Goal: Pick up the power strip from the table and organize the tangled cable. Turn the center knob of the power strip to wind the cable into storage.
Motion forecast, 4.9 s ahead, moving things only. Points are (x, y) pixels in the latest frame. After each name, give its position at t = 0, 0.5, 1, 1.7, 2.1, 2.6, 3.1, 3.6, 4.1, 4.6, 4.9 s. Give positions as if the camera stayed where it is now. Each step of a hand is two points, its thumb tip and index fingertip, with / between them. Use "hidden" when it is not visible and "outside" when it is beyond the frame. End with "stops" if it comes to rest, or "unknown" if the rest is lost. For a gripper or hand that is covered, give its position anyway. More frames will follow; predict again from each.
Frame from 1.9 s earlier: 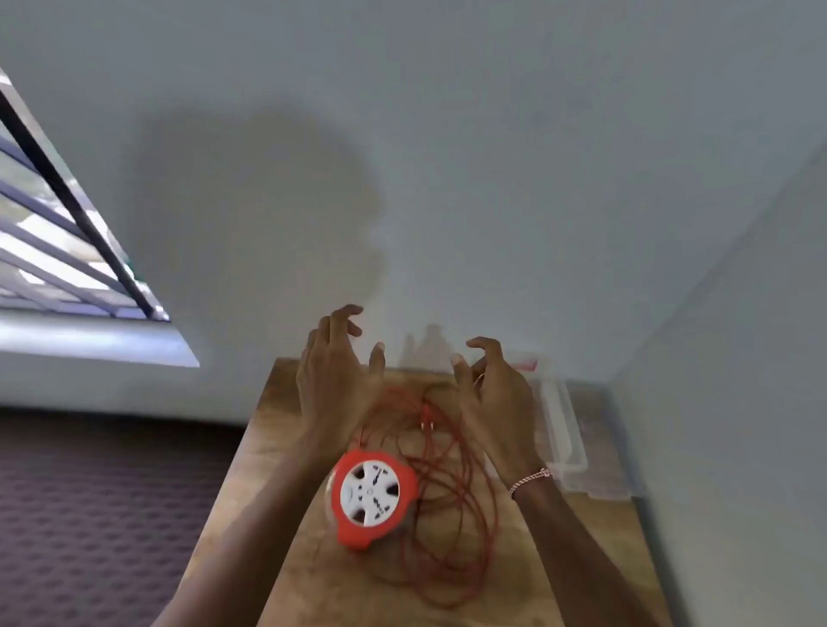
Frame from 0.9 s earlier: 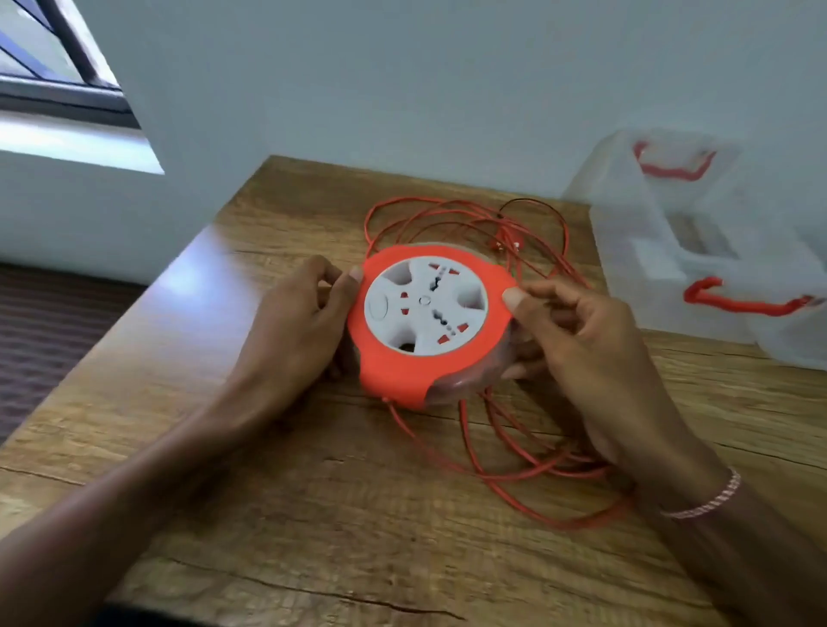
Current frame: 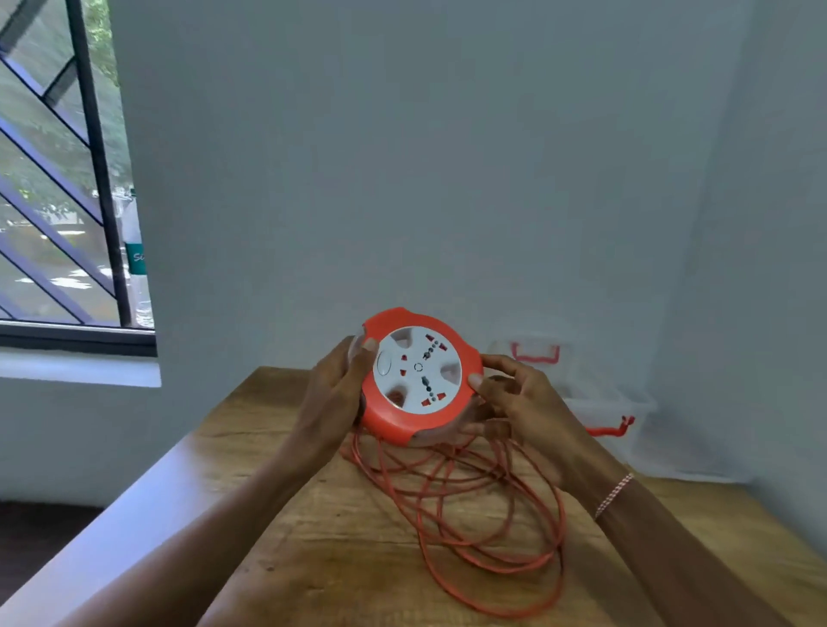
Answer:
orange and white power strip reel with cable: (419, 371) (405, 380) (416, 393) (424, 390) (429, 399) (422, 391) (419, 385) (405, 377) (415, 381) (415, 387) (422, 382)
left hand: (370, 341)/(381, 363) (356, 353)/(373, 364) (369, 363)/(372, 353) (376, 370)/(377, 349) (381, 372)/(379, 347) (374, 366)/(375, 347) (372, 350)/(382, 355) (360, 346)/(360, 331) (369, 350)/(367, 340) (371, 350)/(375, 342) (375, 353)/(373, 333)
right hand: (466, 375)/(464, 359) (460, 382)/(467, 356) (403, 415)/(415, 364) (421, 386)/(450, 370) (398, 415)/(429, 363) (417, 417)/(425, 362) (392, 367)/(435, 353) (420, 408)/(392, 357) (404, 368)/(436, 347) (421, 411)/(401, 368) (399, 368)/(442, 348)

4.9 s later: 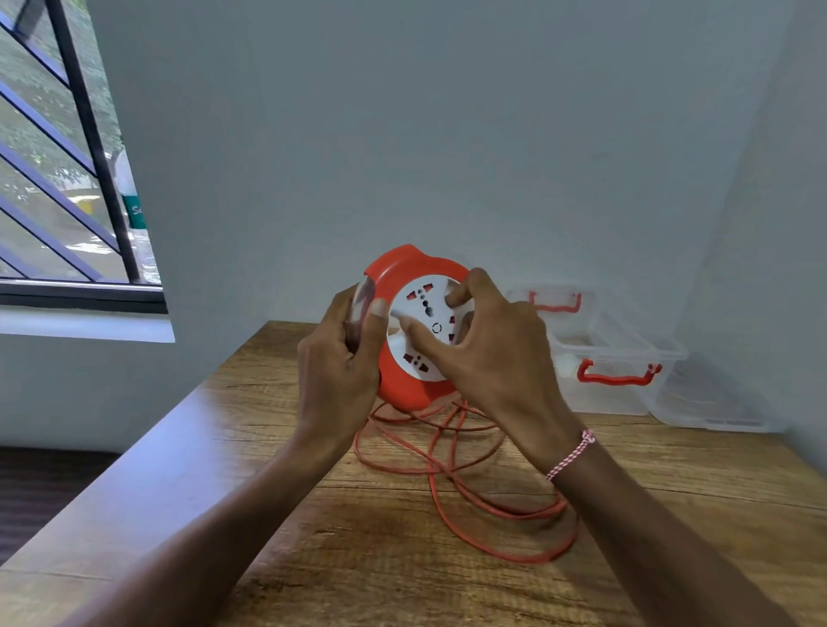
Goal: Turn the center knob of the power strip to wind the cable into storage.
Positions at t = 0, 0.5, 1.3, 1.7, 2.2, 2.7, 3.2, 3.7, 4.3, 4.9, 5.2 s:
right hand: (403, 314)/(451, 293) (446, 364)/(410, 311) (429, 363)/(412, 302) (420, 371)/(412, 316) (419, 350)/(432, 298) (409, 356)/(429, 300) (429, 365)/(414, 314) (418, 306)/(456, 305) (406, 353)/(429, 296) (432, 360)/(411, 307) (426, 359)/(414, 307)

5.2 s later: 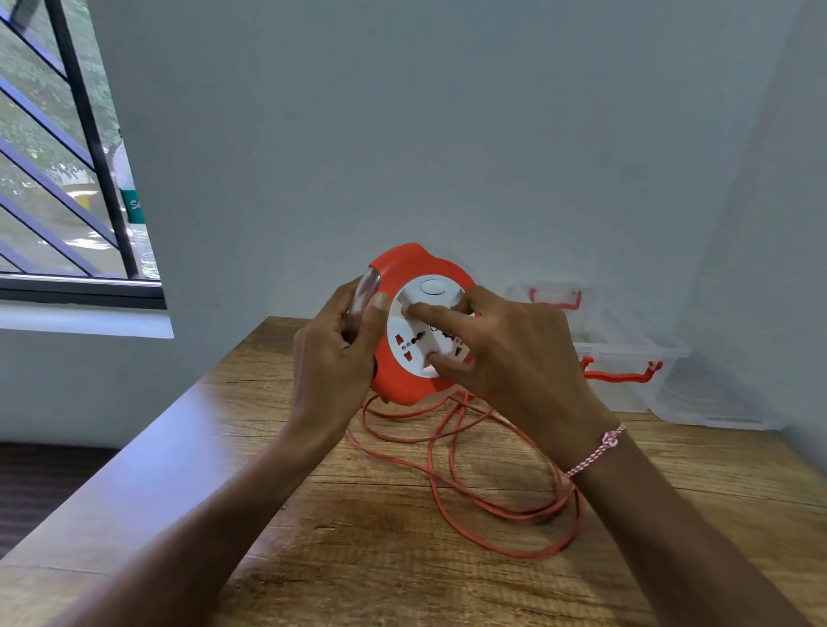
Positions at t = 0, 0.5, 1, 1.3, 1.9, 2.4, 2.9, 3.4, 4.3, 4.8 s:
right hand: (428, 355)/(415, 303) (422, 305)/(459, 304) (414, 357)/(421, 288) (431, 305)/(451, 309) (412, 347)/(432, 288) (429, 345)/(431, 291) (408, 327)/(448, 296) (428, 356)/(419, 291) (439, 354)/(436, 301) (427, 362)/(419, 306)

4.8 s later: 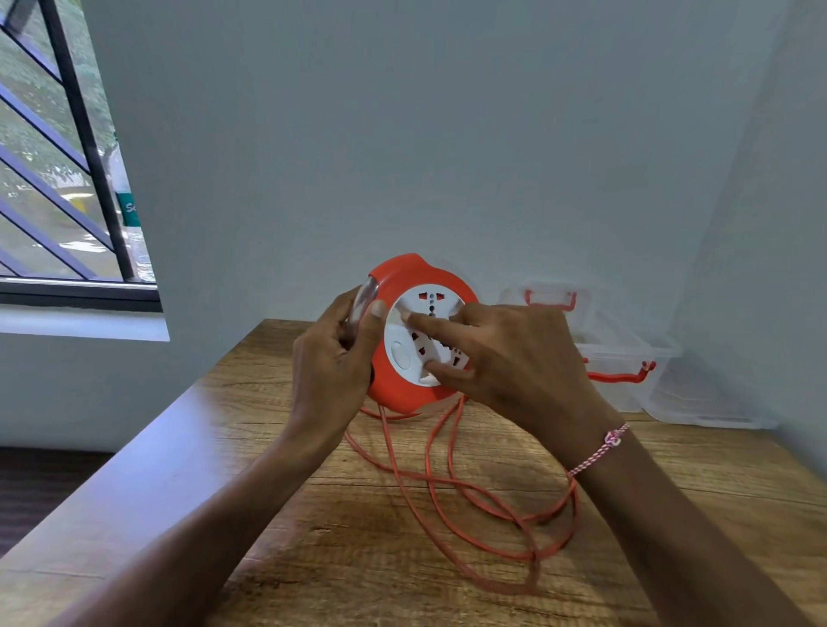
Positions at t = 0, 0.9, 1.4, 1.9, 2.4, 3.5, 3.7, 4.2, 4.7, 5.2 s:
left hand: (382, 299)/(390, 281) (381, 302)/(385, 282) (385, 300)/(388, 277) (381, 299)/(382, 276) (397, 308)/(399, 282) (390, 304)/(390, 282) (381, 299)/(383, 276) (386, 307)/(388, 279) (387, 305)/(377, 271) (380, 297)/(370, 264)
right hand: (422, 364)/(414, 309) (431, 366)/(411, 312) (416, 324)/(454, 306) (423, 366)/(408, 310) (420, 310)/(457, 330) (428, 308)/(461, 322) (423, 350)/(434, 303) (404, 363)/(425, 302) (429, 301)/(460, 312) (421, 355)/(408, 285)

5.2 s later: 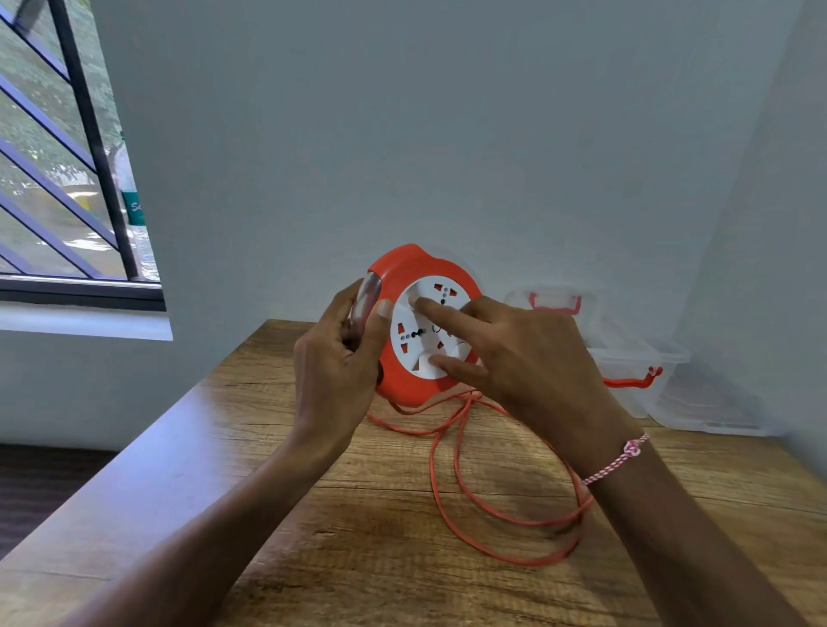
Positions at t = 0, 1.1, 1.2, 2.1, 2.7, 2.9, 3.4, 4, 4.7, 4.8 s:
left hand: (387, 299)/(378, 266) (390, 306)/(391, 276) (395, 311)/(397, 282) (389, 303)/(384, 273) (397, 308)/(395, 271) (386, 301)/(380, 268) (385, 297)/(386, 271) (403, 306)/(403, 278) (387, 299)/(392, 274) (392, 302)/(397, 277)
right hand: (428, 357)/(415, 287) (433, 364)/(421, 302) (424, 368)/(431, 305) (436, 364)/(426, 308) (429, 306)/(469, 311) (430, 342)/(449, 296) (419, 362)/(426, 295) (428, 301)/(465, 318) (429, 363)/(424, 301) (421, 362)/(436, 297)

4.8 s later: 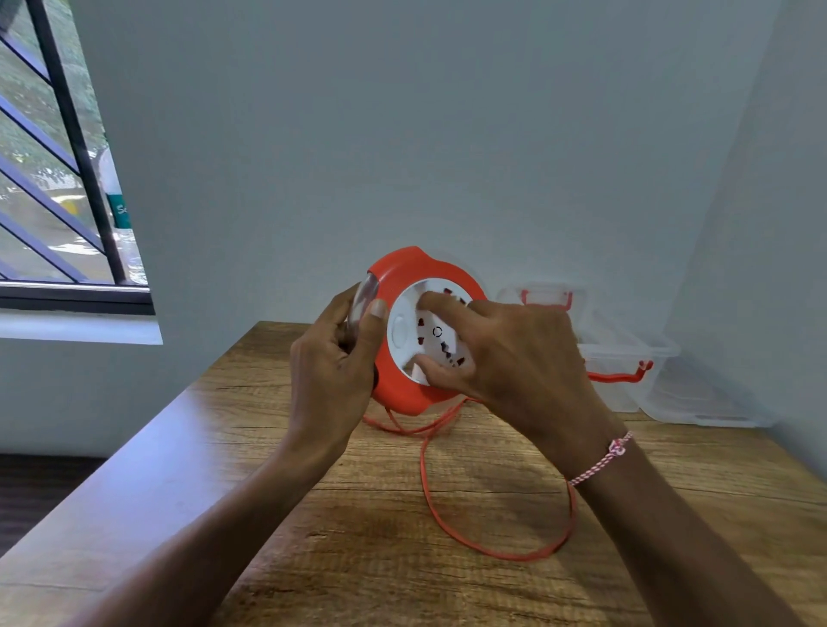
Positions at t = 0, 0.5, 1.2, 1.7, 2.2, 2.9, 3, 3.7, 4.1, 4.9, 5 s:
left hand: (380, 301)/(385, 276) (374, 295)/(380, 274) (381, 296)/(381, 276) (389, 308)/(389, 281) (370, 298)/(369, 271) (370, 296)/(366, 267) (365, 293)/(366, 269) (380, 296)/(375, 266) (365, 295)/(366, 273) (382, 299)/(383, 287) (387, 304)/(385, 283)
right hand: (411, 361)/(425, 295) (419, 330)/(439, 293) (432, 366)/(418, 314) (419, 304)/(457, 315) (421, 363)/(411, 303) (417, 335)/(441, 290) (424, 354)/(417, 293) (405, 320)/(449, 294) (433, 363)/(406, 307) (410, 363)/(426, 296) (402, 352)/(439, 297)

